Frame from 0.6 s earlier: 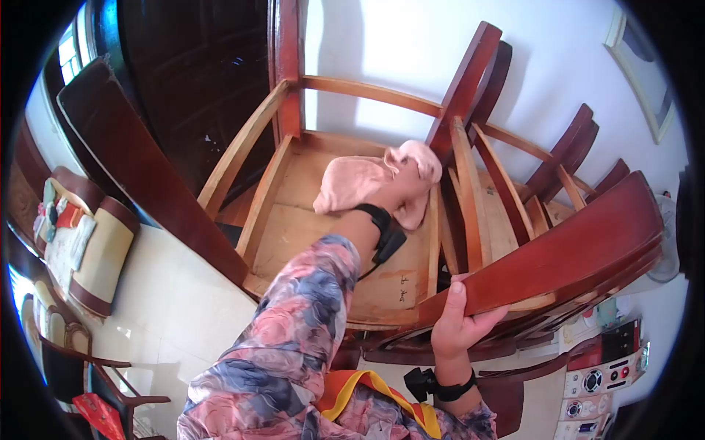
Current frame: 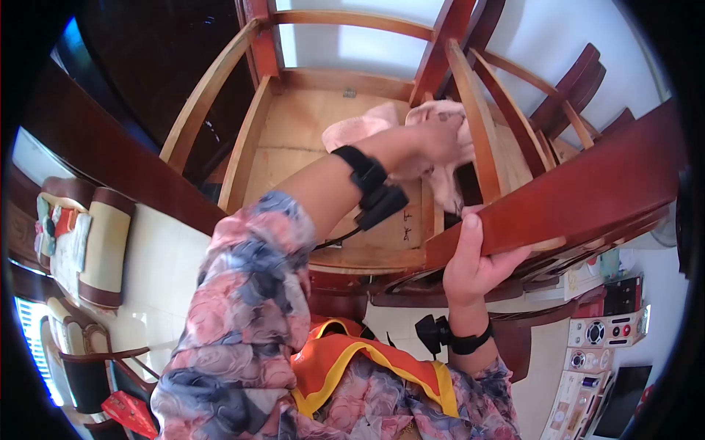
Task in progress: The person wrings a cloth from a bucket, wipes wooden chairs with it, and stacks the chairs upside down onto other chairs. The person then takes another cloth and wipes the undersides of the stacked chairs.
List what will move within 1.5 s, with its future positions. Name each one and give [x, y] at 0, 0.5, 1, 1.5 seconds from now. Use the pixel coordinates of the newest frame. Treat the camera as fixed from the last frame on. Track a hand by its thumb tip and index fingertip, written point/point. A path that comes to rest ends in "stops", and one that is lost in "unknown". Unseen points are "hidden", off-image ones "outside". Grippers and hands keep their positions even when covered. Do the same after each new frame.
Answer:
pink cloth: [413, 141] [262, 190] [397, 335] [465, 335]
left hand: [442, 163]/[450, 130] [287, 216]/[278, 203] [396, 345]/[404, 284] [447, 352]/[452, 318]
right hand: [474, 219]/[526, 204] [470, 215]/[508, 205] [477, 256]/[532, 215] [469, 339]/[470, 309]

